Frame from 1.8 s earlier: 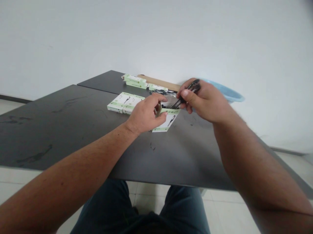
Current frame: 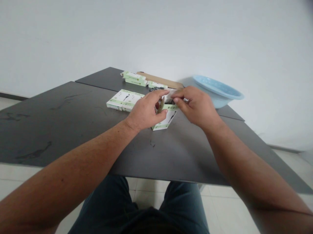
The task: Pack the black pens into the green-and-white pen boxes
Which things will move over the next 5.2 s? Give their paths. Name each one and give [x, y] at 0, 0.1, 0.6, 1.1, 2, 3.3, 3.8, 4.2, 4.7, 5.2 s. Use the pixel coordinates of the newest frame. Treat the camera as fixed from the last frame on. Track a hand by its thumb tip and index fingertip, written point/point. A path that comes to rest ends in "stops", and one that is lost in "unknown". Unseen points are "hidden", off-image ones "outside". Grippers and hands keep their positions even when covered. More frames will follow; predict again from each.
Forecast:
green-and-white pen box: [165, 116] [165, 116] [166, 115] [169, 115] [170, 118] [170, 119] [170, 119] [169, 120] [167, 114] [147, 104]
left hand: [163, 111]/[168, 92] [163, 111]/[168, 93] [164, 110]/[170, 96] [166, 110]/[171, 100] [169, 109]/[169, 97] [171, 107]/[172, 105] [170, 114]/[171, 111] [171, 113]/[174, 108] [163, 107]/[170, 96] [166, 111]/[172, 110]
right hand: [174, 98]/[170, 97] [172, 102]/[168, 103] [176, 107]/[177, 92] [167, 118]/[170, 107] [180, 111]/[179, 102] [181, 108]/[179, 106] [181, 114]/[178, 110] [179, 116]/[177, 105] [163, 117]/[165, 113] [150, 108]/[147, 100]

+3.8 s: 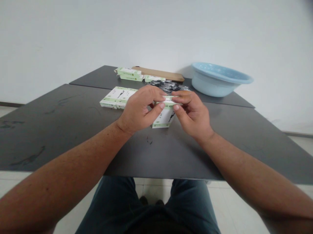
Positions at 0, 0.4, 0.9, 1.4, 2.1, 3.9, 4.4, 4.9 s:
green-and-white pen box: [164, 113] [164, 114] [163, 108] [142, 99] stops
green-and-white pen box: [155, 79] [155, 79] [155, 79] [155, 79] [155, 79] hidden [151, 80] [163, 72]
left hand: [164, 107]/[164, 104] [165, 106]/[168, 100] [156, 100]/[162, 87] [160, 104]/[167, 102] [162, 115]/[165, 116] [163, 128]/[164, 128] [163, 128]/[163, 128] [161, 124]/[163, 125]
right hand: [176, 106]/[172, 101] [174, 108]/[171, 96] [160, 112]/[162, 107] [145, 104]/[142, 94] [159, 98]/[158, 95] unknown

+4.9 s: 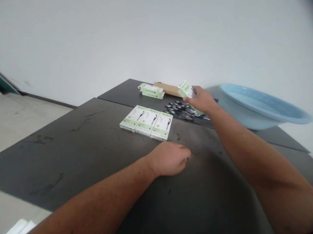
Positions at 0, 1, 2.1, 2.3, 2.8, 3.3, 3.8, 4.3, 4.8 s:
green-and-white pen box: [190, 95] [202, 153] [204, 174] [203, 175] [204, 181] [205, 180] [208, 191] stops
pile of black pens: [181, 111] [180, 110] [199, 131] [206, 142] [223, 169] [224, 161] [230, 168] [237, 172] [237, 172]
small bunch of black pens: hidden hidden hidden hidden hidden hidden [216, 166] [217, 175] [224, 176]
left hand: [184, 160]/[186, 161] [186, 157]/[196, 147] [181, 170]/[192, 156] [177, 169]/[189, 155] [179, 176]/[191, 158] [181, 179]/[193, 161] [182, 189]/[194, 168] [184, 192]/[195, 169] [184, 191]/[195, 168]
right hand: [184, 100]/[191, 89] [171, 112]/[174, 104] [195, 133]/[190, 124] [201, 143]/[195, 132] [214, 156]/[206, 136] [210, 146]/[204, 133] [225, 164]/[217, 160] [218, 172]/[212, 167] [220, 160]/[214, 155]

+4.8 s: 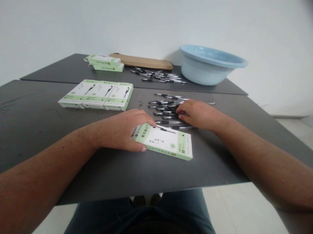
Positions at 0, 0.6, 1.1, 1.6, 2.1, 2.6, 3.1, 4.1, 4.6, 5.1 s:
green-and-white pen box: [163, 141] [163, 140] [163, 141] [162, 140] [162, 143] [162, 143] [163, 151] [161, 136] [151, 120] [151, 113]
small bunch of black pens: [174, 124] [174, 124] [174, 124] [174, 124] [174, 124] [173, 121] [170, 123] [182, 109] [161, 148] [186, 105]
left hand: [144, 148]/[155, 127] [144, 149]/[155, 127] [145, 149]/[155, 127] [143, 148]/[154, 127] [143, 150]/[155, 128] [142, 151]/[155, 129] [140, 153]/[156, 132] [141, 136]/[153, 119] [150, 98]/[145, 105] [149, 113]/[137, 86]
right hand: [180, 116]/[176, 114] [181, 111]/[176, 109] [179, 116]/[177, 116] [202, 107]/[199, 106] [193, 115]/[188, 115] [185, 131]/[181, 131] [178, 128]/[177, 127] [185, 117]/[184, 120] [176, 150]/[161, 147] [182, 112]/[178, 114]

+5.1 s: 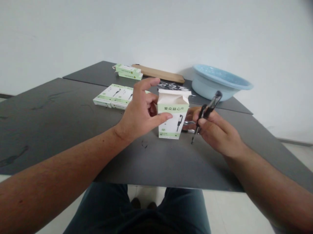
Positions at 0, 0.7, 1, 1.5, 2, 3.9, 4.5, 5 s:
small bunch of black pens: [206, 114] [237, 88] [234, 49] [179, 104] hidden hidden hidden hidden
small bunch of black pens: [189, 127] [189, 127] [189, 127] [189, 127] [189, 127] [189, 127] [192, 132] [218, 95]
left hand: [170, 117]/[164, 95] [166, 115]/[168, 91] [167, 117]/[168, 91] [168, 117]/[168, 93] [166, 114]/[166, 90] stops
right hand: [197, 120]/[193, 121] [216, 95]/[212, 93] [221, 46]/[198, 47] [182, 82]/[178, 66] [194, 117]/[188, 113] [203, 96]/[198, 90] [179, 128]/[174, 123] [212, 91]/[215, 88]

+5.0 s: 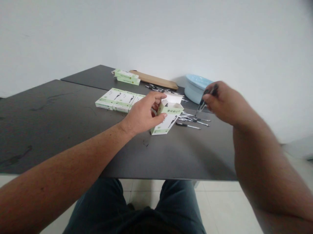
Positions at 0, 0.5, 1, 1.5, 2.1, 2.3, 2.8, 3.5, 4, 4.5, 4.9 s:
small bunch of black pens: [205, 101] [204, 79] [202, 80] [173, 106] hidden hidden hidden hidden hidden hidden hidden
right hand: [202, 98]/[204, 96] [202, 74]/[204, 75] [196, 79]/[196, 77] [177, 106]/[180, 96] [191, 115]/[185, 111] [186, 119]/[181, 117] [186, 122]/[184, 123] [189, 130]/[185, 125] [183, 120]/[179, 116] [181, 118]/[177, 113] [179, 119]/[178, 114]

